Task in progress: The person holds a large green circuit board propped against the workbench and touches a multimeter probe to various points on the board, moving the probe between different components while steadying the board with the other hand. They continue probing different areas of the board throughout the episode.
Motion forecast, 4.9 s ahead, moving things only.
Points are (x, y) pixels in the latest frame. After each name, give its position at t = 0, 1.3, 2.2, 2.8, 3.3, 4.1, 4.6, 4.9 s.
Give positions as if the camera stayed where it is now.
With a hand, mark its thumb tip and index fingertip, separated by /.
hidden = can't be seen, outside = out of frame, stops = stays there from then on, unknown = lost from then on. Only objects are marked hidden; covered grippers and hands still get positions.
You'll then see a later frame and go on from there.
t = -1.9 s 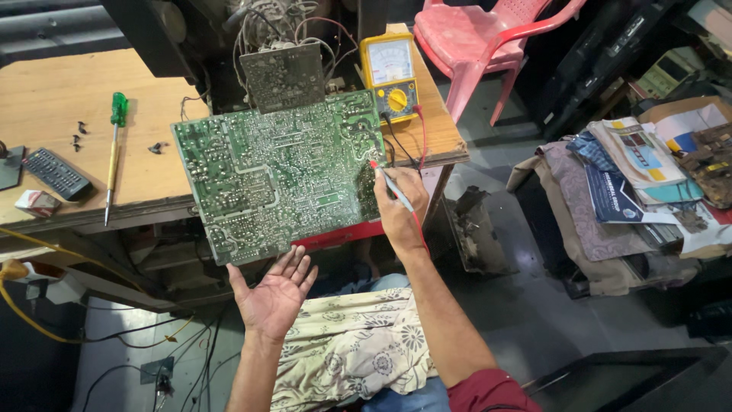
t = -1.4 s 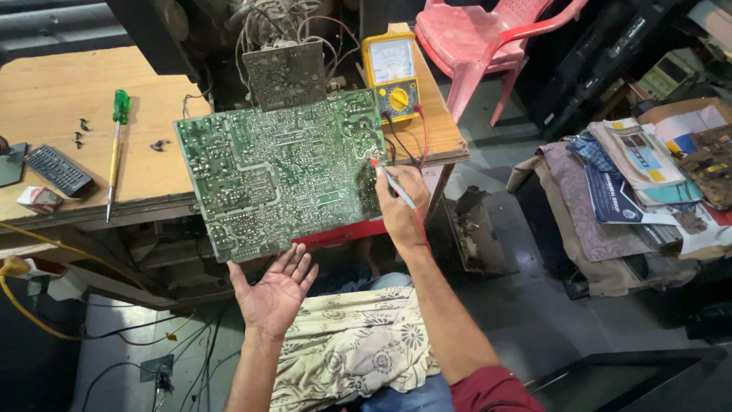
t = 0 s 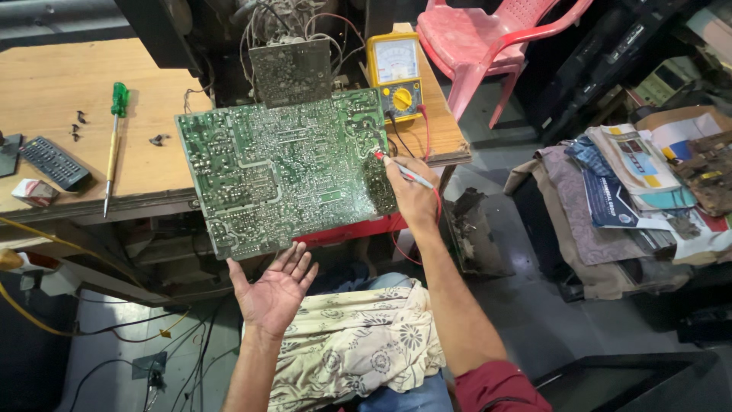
grey multimeter probe with red tip: (405, 171) (401, 172) (402, 172) (401, 172) (401, 172) (427, 150) (418, 100) (412, 94)
right hand: (388, 162)/(392, 160) (385, 164)/(386, 163) (385, 164)/(386, 162) (384, 163)/(386, 161) (384, 163)/(386, 162) (412, 135)/(413, 132) (411, 108)/(411, 103) (409, 108)/(404, 98)

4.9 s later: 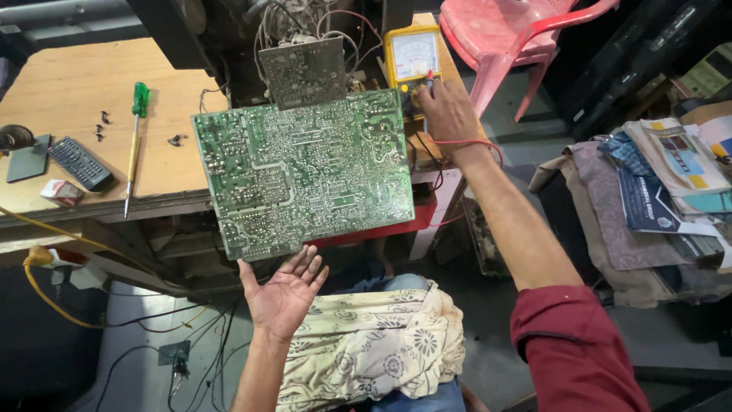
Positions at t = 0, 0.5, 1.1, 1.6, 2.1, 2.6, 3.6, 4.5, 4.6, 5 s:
grey multimeter probe with red tip: (432, 89) (424, 90) (470, 141) (428, 181) (425, 178) stops
right hand: (428, 104)/(423, 94) (425, 109)/(422, 100) (458, 127)/(451, 114) (412, 172)/(414, 167) (407, 168)/(408, 164) stops

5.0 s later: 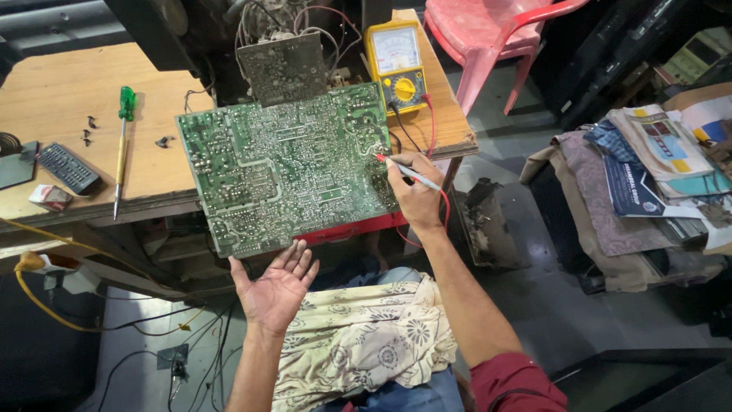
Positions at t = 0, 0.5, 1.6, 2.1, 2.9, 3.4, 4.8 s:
right hand: (389, 163)/(392, 159) (389, 161)/(391, 157) (387, 163)/(391, 159) (397, 164)/(399, 162) (396, 167)/(398, 165) (405, 163)/(403, 165) (397, 164)/(400, 163)

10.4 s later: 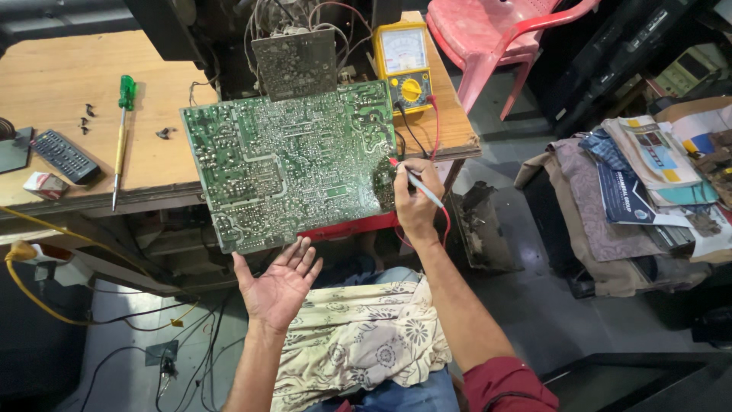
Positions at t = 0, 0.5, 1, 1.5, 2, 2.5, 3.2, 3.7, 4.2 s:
grey multimeter probe with red tip: (416, 182) (414, 181) (410, 178) (412, 181) (414, 179) (413, 178) (417, 175) (424, 174) (429, 171)
large green circuit board: (294, 162) (293, 162) (293, 161) (294, 161) (294, 162) (294, 161) (300, 161) (305, 159) (311, 158)
left hand: (230, 253)/(301, 240) (229, 253)/(302, 240) (229, 254)/(300, 240) (229, 253)/(301, 241) (229, 253)/(301, 240) (231, 252)/(302, 240) (234, 251)/(304, 238) (239, 248)/(309, 238) (244, 247)/(314, 235)
right hand: (401, 168)/(403, 167) (399, 169)/(402, 167) (395, 166)/(400, 161) (397, 167)/(401, 164) (398, 167)/(402, 164) (398, 166)/(402, 162) (401, 163)/(405, 161) (406, 162)/(409, 161) (412, 158)/(415, 157)

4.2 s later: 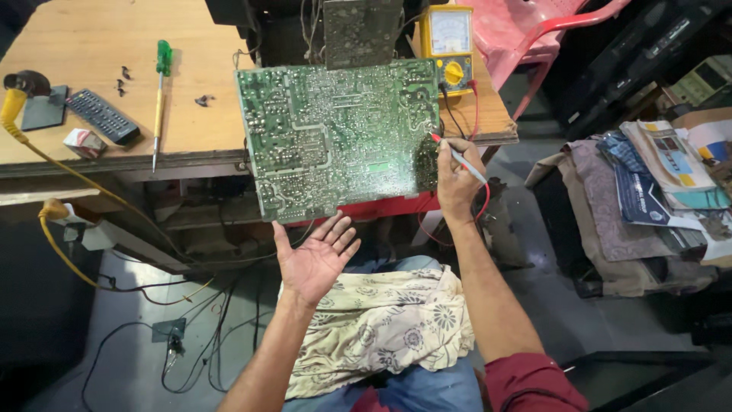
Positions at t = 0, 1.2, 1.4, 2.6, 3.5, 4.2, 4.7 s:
grey multimeter probe with red tip: (460, 158) (465, 153) (465, 153) (384, 230) (377, 232) stops
right hand: (443, 144)/(446, 143) (450, 139)/(453, 138) (449, 139)/(453, 139) (369, 217)/(373, 208) (362, 220)/(366, 211) (358, 222)/(360, 211) (356, 222)/(359, 210)

